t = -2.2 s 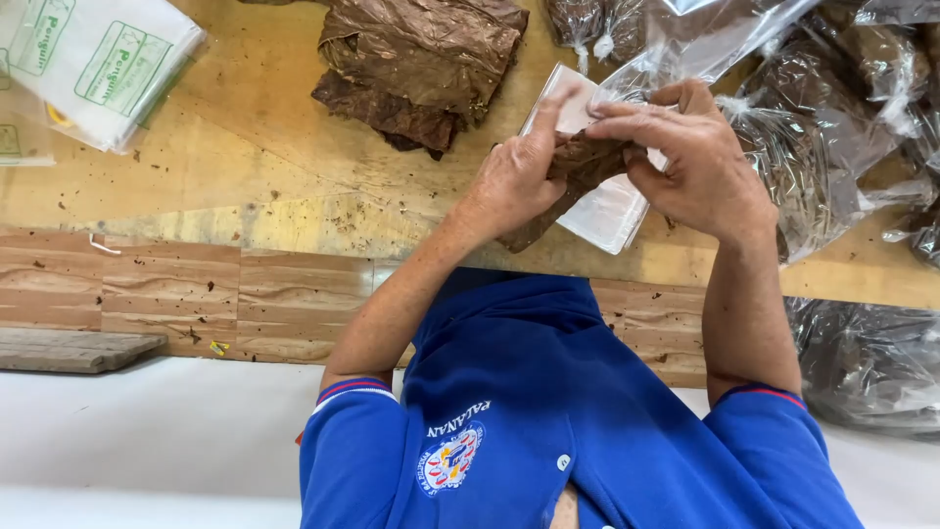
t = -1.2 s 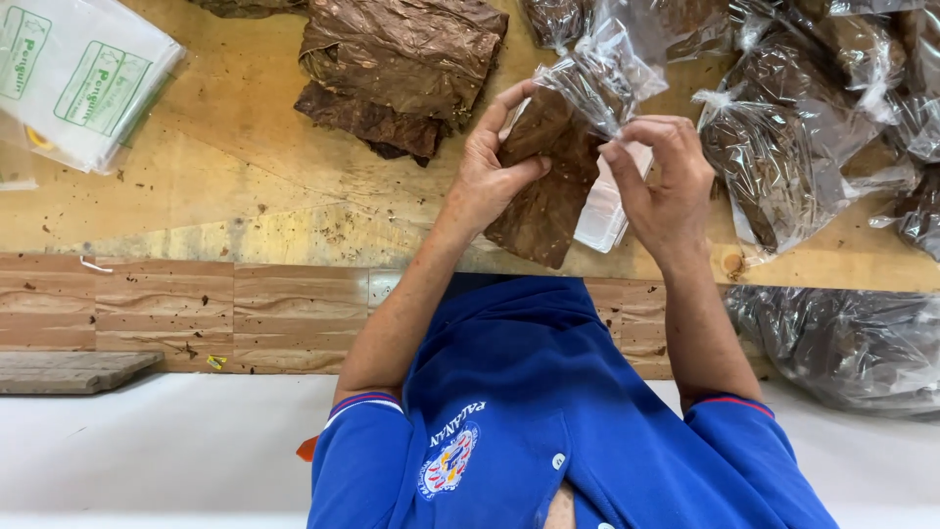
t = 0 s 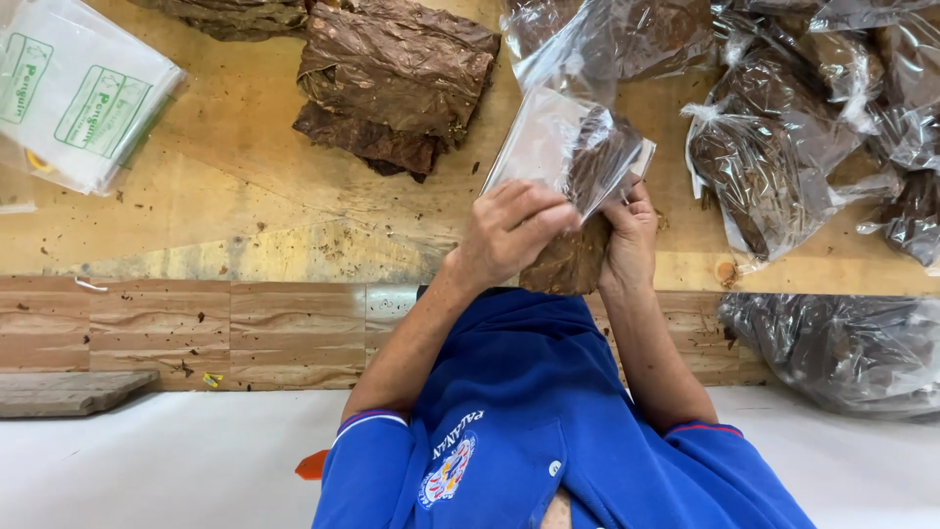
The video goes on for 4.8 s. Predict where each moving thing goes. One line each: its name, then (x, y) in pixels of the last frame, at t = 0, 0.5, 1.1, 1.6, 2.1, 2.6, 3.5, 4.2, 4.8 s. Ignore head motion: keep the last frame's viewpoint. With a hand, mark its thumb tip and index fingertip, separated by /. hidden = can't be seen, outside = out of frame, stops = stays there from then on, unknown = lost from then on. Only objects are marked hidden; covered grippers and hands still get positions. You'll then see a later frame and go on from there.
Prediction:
folded brown tobacco leaf bundle: (582, 213) (573, 186) (551, 150) (559, 157) (566, 163) (575, 162) (594, 145) (515, 146) (480, 160)
clear plastic bag for the tobacco bundle: (580, 118) (577, 140) (566, 130) (566, 131) (572, 137) (586, 137) (598, 144) (509, 136) (480, 151)
left hand: (577, 221)/(581, 214) (563, 258)/(546, 212) (530, 213)/(538, 204) (555, 232)/(546, 201) (532, 234)/(542, 196) (556, 236)/(578, 179) (591, 208)/(610, 160) (499, 188)/(478, 134) (435, 203)/(439, 182)
right hand: (595, 192)/(609, 179) (612, 170)/(645, 152) (591, 238)/(598, 234) (566, 286)/(625, 193) (561, 227)/(583, 189) (568, 221)/(568, 223) (523, 274)/(527, 266) (652, 164)/(638, 156) (637, 77)/(635, 69)

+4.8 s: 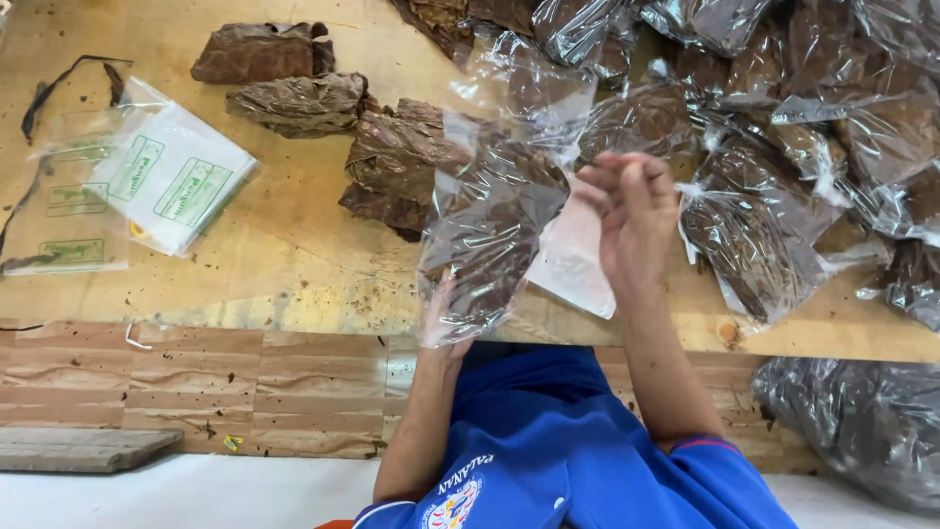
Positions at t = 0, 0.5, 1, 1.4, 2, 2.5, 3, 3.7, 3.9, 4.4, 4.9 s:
folded brown tobacco leaf bundle: (496, 235) (512, 220) (531, 223) (552, 277) (503, 283) (625, 375) (570, 350) (570, 296) (558, 299) (564, 299) (571, 300)
clear plastic bag for the tobacco bundle: (496, 228) (506, 220) (519, 241) (535, 292) (474, 273) (626, 373) (559, 340) (603, 262) (571, 272) (663, 294) (571, 288)
left hand: (457, 271)/(461, 253) (466, 241)/(501, 229) (489, 256)/(524, 244) (512, 274)/(535, 261) (428, 320)/(393, 245) (624, 348)/(619, 328) (466, 323)/(480, 293) (583, 303)/(566, 266) (595, 291)/(581, 221) (635, 319)/(672, 230) (671, 191)/(608, 185)
right hand: (621, 170)/(619, 164) (515, 330)/(521, 324) (546, 360)/(559, 313) (552, 289)/(555, 233) (566, 272)/(566, 236) (600, 346)/(579, 296) (599, 333)/(579, 319) (689, 209)/(645, 245) (651, 237)/(619, 263) (635, 257)/(608, 221) (557, 277)/(564, 281)

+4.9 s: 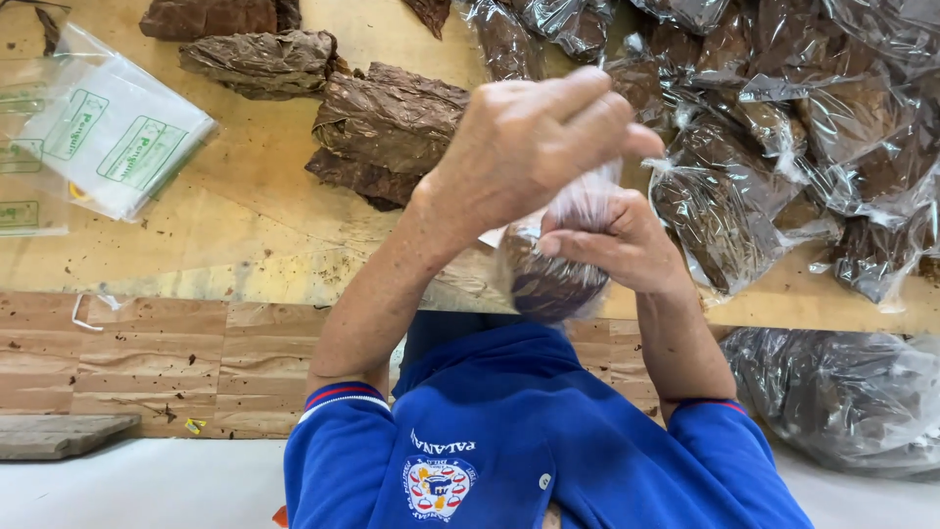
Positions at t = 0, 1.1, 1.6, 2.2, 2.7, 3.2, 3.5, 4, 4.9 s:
folded brown tobacco leaf bundle: (555, 267) (520, 310) (577, 200) (563, 196) (551, 195) (562, 186) (564, 192) (552, 214) (469, 234)
clear plastic bag for the tobacco bundle: (558, 253) (513, 310) (578, 196) (571, 198) (554, 198) (562, 187) (564, 194) (552, 209) (459, 237)
left hand: (664, 149)/(601, 142) (608, 254)/(626, 248) (585, 170)/(594, 163) (598, 238)/(598, 217) (569, 244)/(576, 218) (556, 221)/(555, 205) (544, 209)/(550, 198) (549, 221)/(556, 202) (376, 242)/(381, 246)
right hand: (542, 244)/(549, 249) (646, 292)/(637, 296) (582, 192)/(587, 178) (597, 212)/(590, 198) (568, 226)/(566, 211) (561, 216)/(561, 204) (553, 213)/(552, 211) (559, 207)/(548, 210) (464, 263)/(469, 206)

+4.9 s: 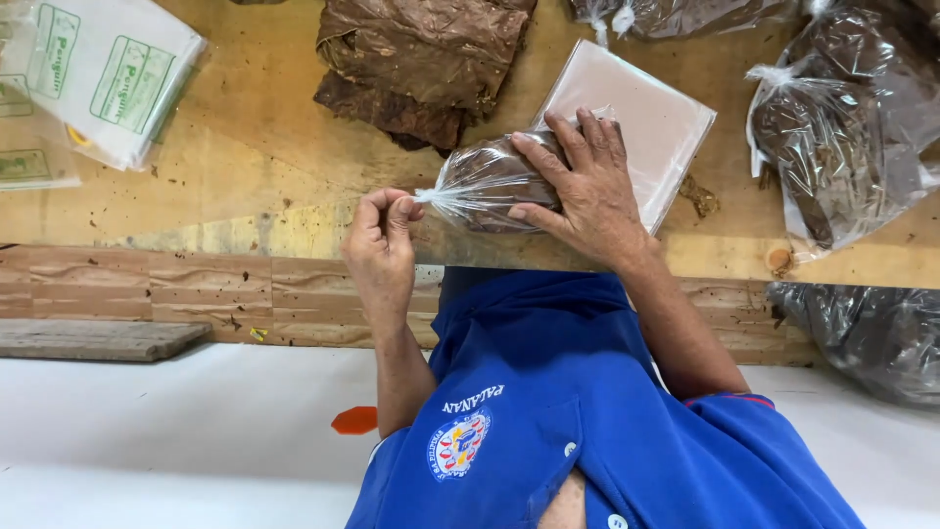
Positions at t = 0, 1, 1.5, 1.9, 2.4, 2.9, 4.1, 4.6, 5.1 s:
folded brown tobacco leaf bundle: (514, 179) (547, 206) hidden hidden hidden outside outside hidden hidden
clear plastic bag for the tobacco bundle: (502, 182) (536, 203) (678, 138) (813, 76) (793, 16) outside outside hidden hidden
left hand: (403, 194)/(408, 197) (433, 210)/(420, 187) (416, 187)/(412, 169) (423, 184)/(423, 175) (429, 198)/(430, 187) (429, 198)/(432, 188) (438, 189)/(441, 182) (421, 186)/(422, 179) (433, 181)/(435, 173)
right hand: (508, 212)/(515, 139) (577, 198)/(579, 170) outside (783, 54)/(801, 38) unknown

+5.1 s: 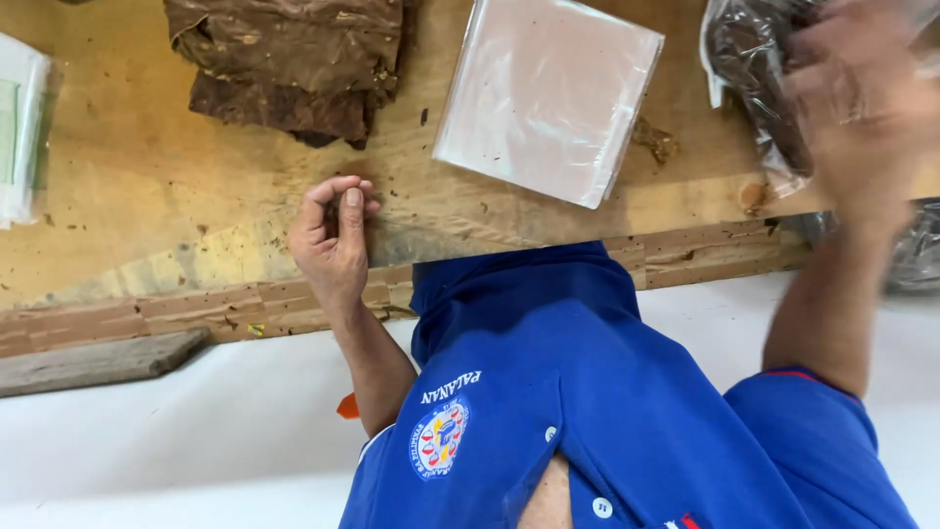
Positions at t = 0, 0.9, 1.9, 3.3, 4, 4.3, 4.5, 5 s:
empty clear plastic bag: hidden (484, 102) (486, 45) (383, 93) (346, 116) (257, 139) (174, 168) (224, 224)
left hand: (352, 194)/(355, 184) (498, 199)/(455, 143) (487, 121)/(474, 118) (307, 96)/(306, 98) (233, 95)/(230, 101) (46, 175)/(30, 170) outside (15, 273)/(23, 275)

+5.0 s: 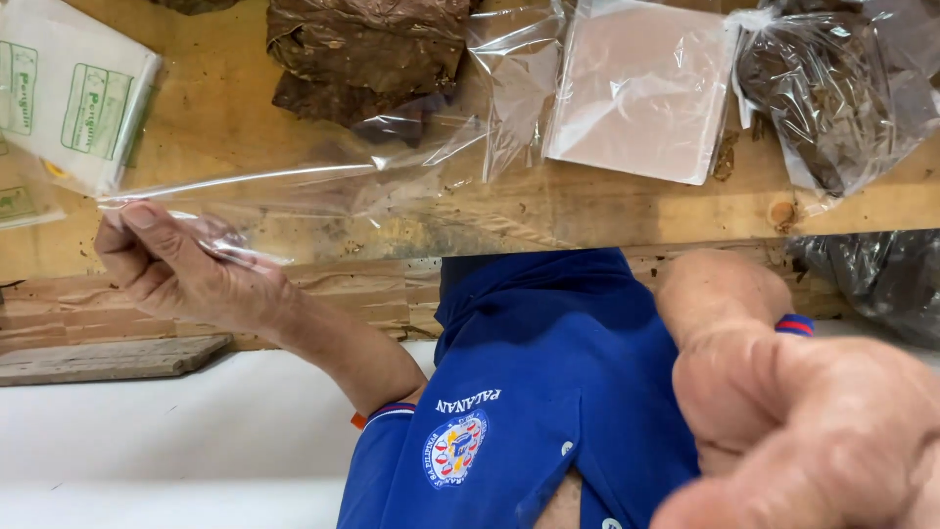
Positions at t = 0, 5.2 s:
empty clear plastic bag: (301, 198) (463, 122)
left hand: (134, 216)/(138, 221) (397, 98)/(403, 102)
right hand: (790, 474)/(800, 387) (550, 120)/(575, 14)

